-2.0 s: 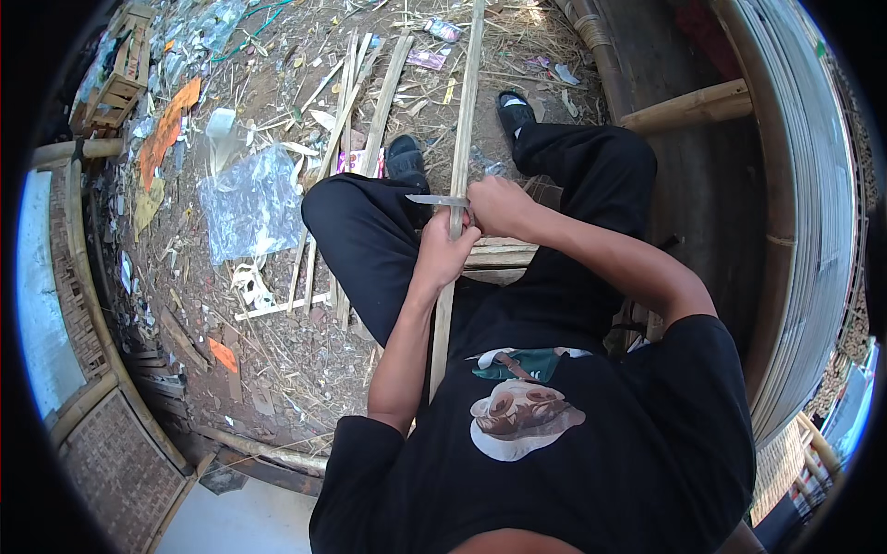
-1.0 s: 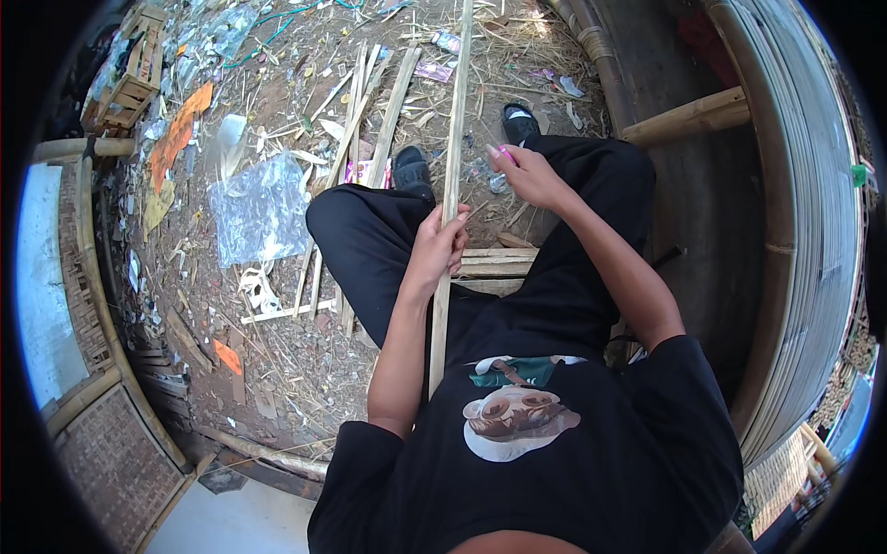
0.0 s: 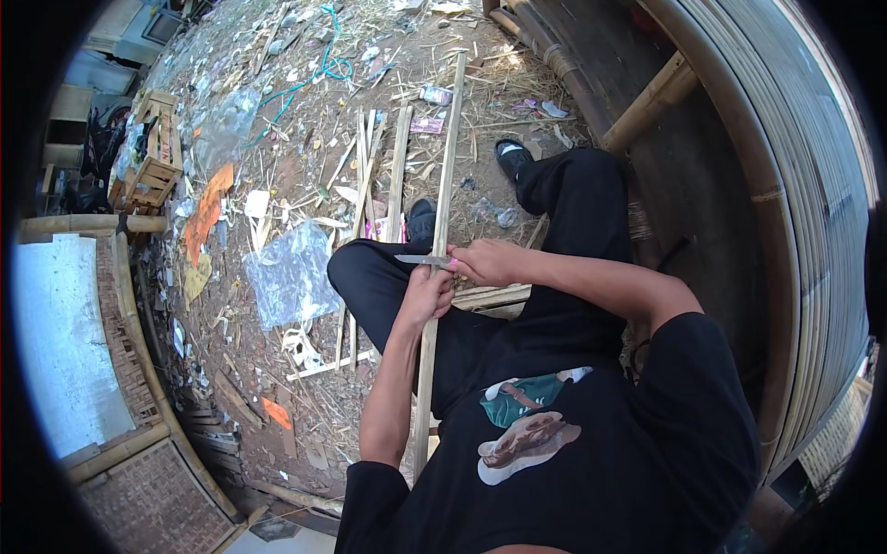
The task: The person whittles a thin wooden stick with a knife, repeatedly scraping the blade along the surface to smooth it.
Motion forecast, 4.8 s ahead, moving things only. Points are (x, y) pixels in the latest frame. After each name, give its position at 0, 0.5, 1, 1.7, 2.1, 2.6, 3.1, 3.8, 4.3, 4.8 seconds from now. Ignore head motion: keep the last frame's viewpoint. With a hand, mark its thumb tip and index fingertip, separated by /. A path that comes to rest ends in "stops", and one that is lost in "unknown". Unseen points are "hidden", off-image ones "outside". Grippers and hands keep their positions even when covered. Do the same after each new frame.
long thin bamboo stick: (437, 273) (434, 266) (443, 269) (448, 276) (441, 270) (439, 264) (449, 265) (454, 266) (454, 270) (460, 259)
knife with pink handle: (441, 262) (449, 195) (454, 254) (446, 262) (444, 208) (449, 235) (464, 233) (457, 249) (457, 255) (459, 210)
left hand: (451, 267)/(457, 255) (450, 264)/(454, 245) (457, 274)/(458, 273) (460, 268)/(458, 279) (453, 275)/(449, 275) (455, 263)/(456, 246) (466, 260)/(464, 264) (472, 266)/(464, 267) (472, 273)/(462, 272) (475, 276)/(464, 276)
right hand: (451, 263)/(461, 259) (456, 193)/(469, 205) (458, 255)/(477, 253) (451, 265)/(469, 258) (445, 211)/(466, 215) (453, 243)/(468, 239) (468, 243)/(487, 241) (469, 256)/(477, 250) (465, 262)/(473, 259) (473, 224)/(478, 219)

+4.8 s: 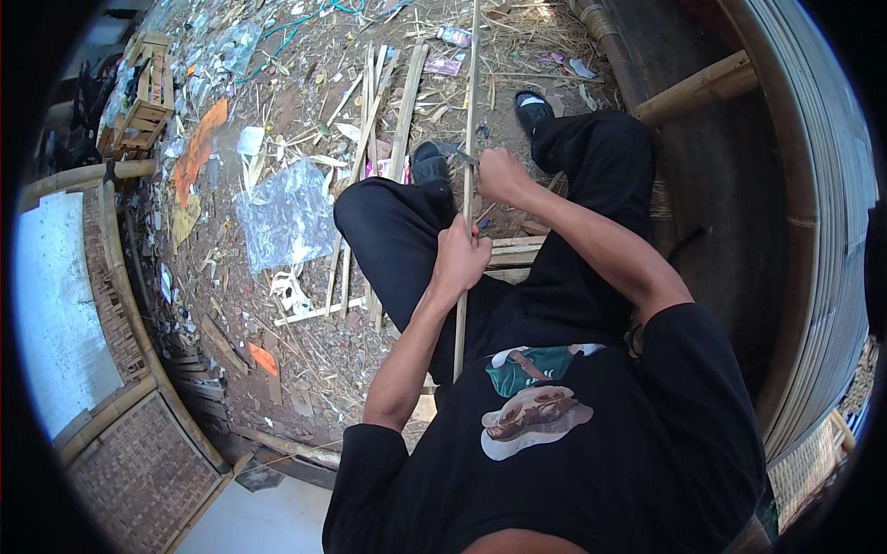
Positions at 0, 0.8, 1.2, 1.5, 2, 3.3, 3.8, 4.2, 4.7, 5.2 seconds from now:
knife with pink handle: (470, 161) (463, 214) (470, 164) (480, 147) (461, 203) (470, 139) (475, 176) (470, 193) (477, 179) (479, 208)
left hand: (482, 235)/(470, 233) (475, 231)/(466, 230) (479, 234)/(468, 229) (478, 232)/(469, 227) (470, 233)/(463, 231) (473, 203)/(470, 208) (480, 205)/(472, 210) (482, 212)/(475, 210) (486, 214)/(476, 213) (483, 207)/(476, 203)
right hand: (483, 177)/(489, 173) (474, 222)/(477, 220) (483, 181)/(490, 177) (489, 168)/(494, 166) (475, 214)/(483, 202) (447, 148)/(466, 164) (485, 180)/(494, 179) (487, 203)/(495, 194) (491, 194)/(498, 189) (500, 217)/(505, 208)

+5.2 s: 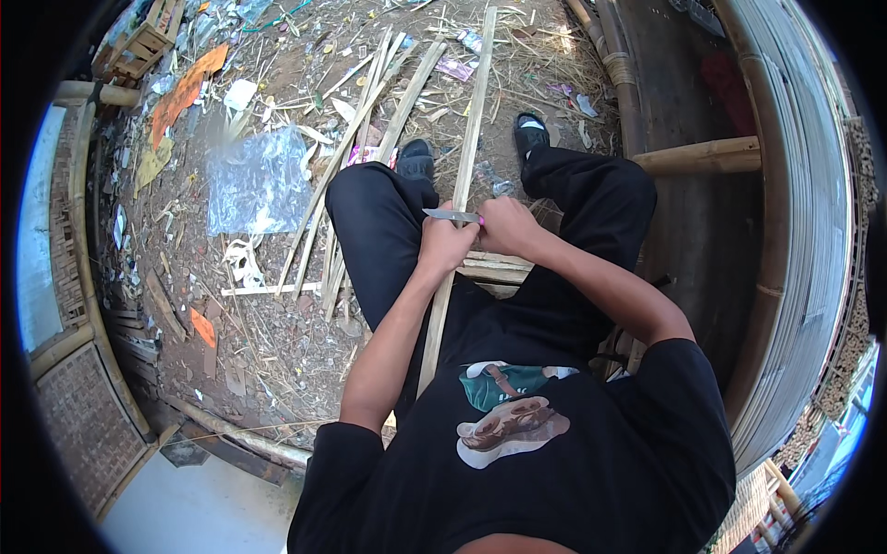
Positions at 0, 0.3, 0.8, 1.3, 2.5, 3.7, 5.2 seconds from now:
knife with pink handle: (468, 217) (476, 214) (479, 212) (471, 208) (467, 189) (461, 196) (482, 169)
left hand: (474, 218)/(467, 213) (476, 220)/(465, 216) (470, 225)/(462, 218) (469, 225)/(465, 212) (469, 203)/(473, 208) (464, 221)/(464, 216) (466, 218)/(457, 186)
right hand: (487, 231)/(494, 223) (483, 227)/(497, 220) (488, 214)/(495, 210) (481, 232)/(490, 223) (473, 190)/(482, 195) (468, 194)/(481, 201) (485, 158)/(504, 169)

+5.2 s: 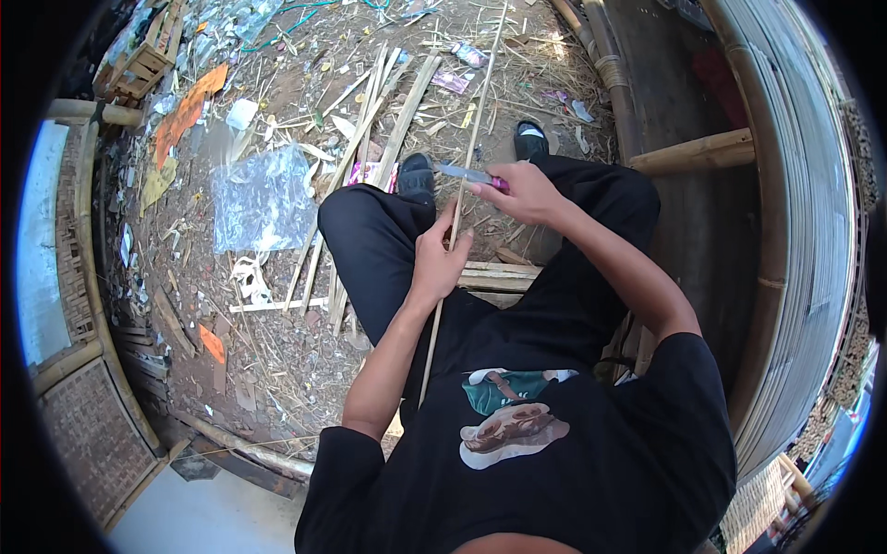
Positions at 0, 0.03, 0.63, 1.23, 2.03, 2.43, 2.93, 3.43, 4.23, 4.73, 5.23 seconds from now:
long thin bamboo stick: (455, 224) (455, 224) (455, 225) (462, 224) (451, 225) (454, 234) (452, 233) (450, 230) (459, 239) (460, 228) (447, 242)
knife with pink handle: (481, 177) (480, 186) (470, 206) (481, 176) (461, 183) (455, 225) (468, 177) (455, 210) (524, 106) (512, 129) (460, 212)
left hand: (467, 226)/(457, 195) (470, 226)/(460, 196) (475, 227)/(463, 230) (467, 239)/(458, 240) (459, 244)/(453, 242) (459, 240)/(456, 235) (454, 239)/(449, 237) (459, 244)/(452, 243) (480, 248)/(464, 257) (458, 228)/(474, 249) (451, 210)/(459, 228)
right hand: (483, 166)/(503, 176) (479, 184)/(501, 185) (484, 211)/(491, 205) (485, 200)/(489, 195) (471, 204)/(479, 199) (472, 233)/(478, 224) (479, 202)/(482, 196) (468, 224)/(472, 218) (520, 113)/(528, 112) (486, 130)/(490, 150) (466, 212)/(482, 218)

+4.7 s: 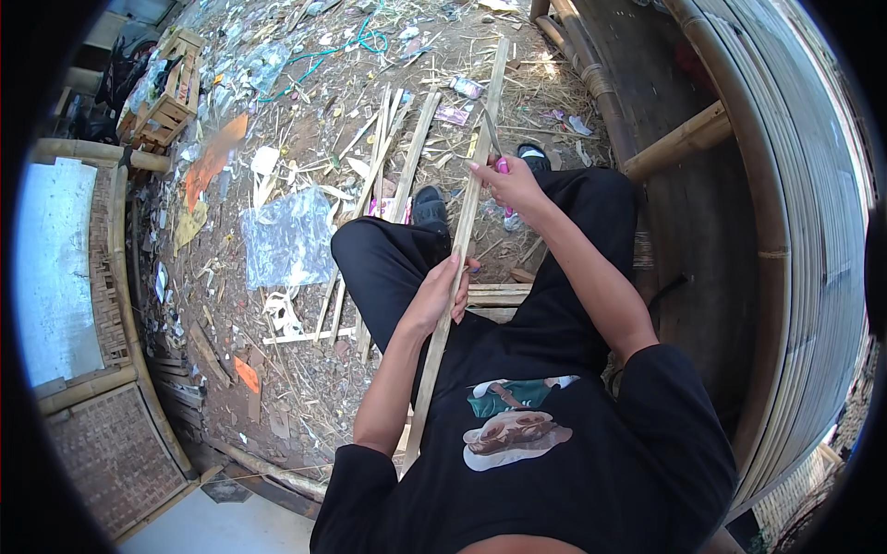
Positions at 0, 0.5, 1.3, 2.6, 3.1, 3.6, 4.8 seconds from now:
long thin bamboo stick: (460, 249) (451, 264) (462, 254) (458, 301) (454, 294) (449, 296) (397, 293)
knife with pink handle: (498, 152) (460, 235) (472, 228) (466, 267) (465, 255) (464, 253) (473, 230)
left hand: (457, 249)/(476, 268) (451, 234)/(461, 250) (465, 245)/(472, 258) (464, 264)/(472, 273) (452, 262)/(468, 267) (440, 262)/(466, 269) (559, 210)/(544, 225)
right hand: (474, 157)/(482, 175) (465, 234)/(483, 239) (478, 223)/(491, 229) (472, 253)/(487, 267) (472, 250)/(481, 264) (473, 242)/(487, 257) (454, 193)/(461, 203)

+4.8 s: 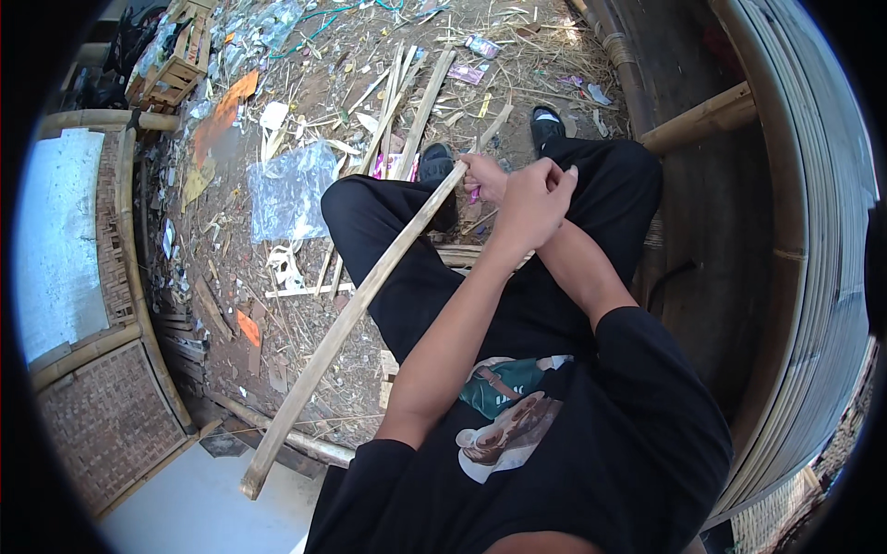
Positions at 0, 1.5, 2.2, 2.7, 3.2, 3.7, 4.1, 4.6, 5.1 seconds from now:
long thin bamboo stick: (394, 253) (404, 253) (400, 260) (385, 255) (382, 261) (377, 273) (385, 266) (405, 269) (440, 241)
knife with pink handle: (474, 191) (473, 191) (469, 217) (490, 206) (460, 221) (451, 230) (515, 201) (484, 175) (490, 151)
left hand: (560, 174)/(545, 188) (382, 226)/(404, 262) (375, 233)/(398, 271) (353, 230)/(379, 266) (356, 242)/(378, 276) (351, 256)/(373, 284) (361, 248)/(380, 274) (355, 303)/(385, 287) (448, 235)/(436, 230)
right hand: (456, 152)/(463, 162) (485, 201)/(494, 207) (480, 225)/(490, 224) (485, 217)/(493, 216) (471, 229)/(476, 225) (461, 240)/(468, 237) (498, 210)/(509, 211) (467, 177)/(475, 189) (481, 151)/(481, 171)

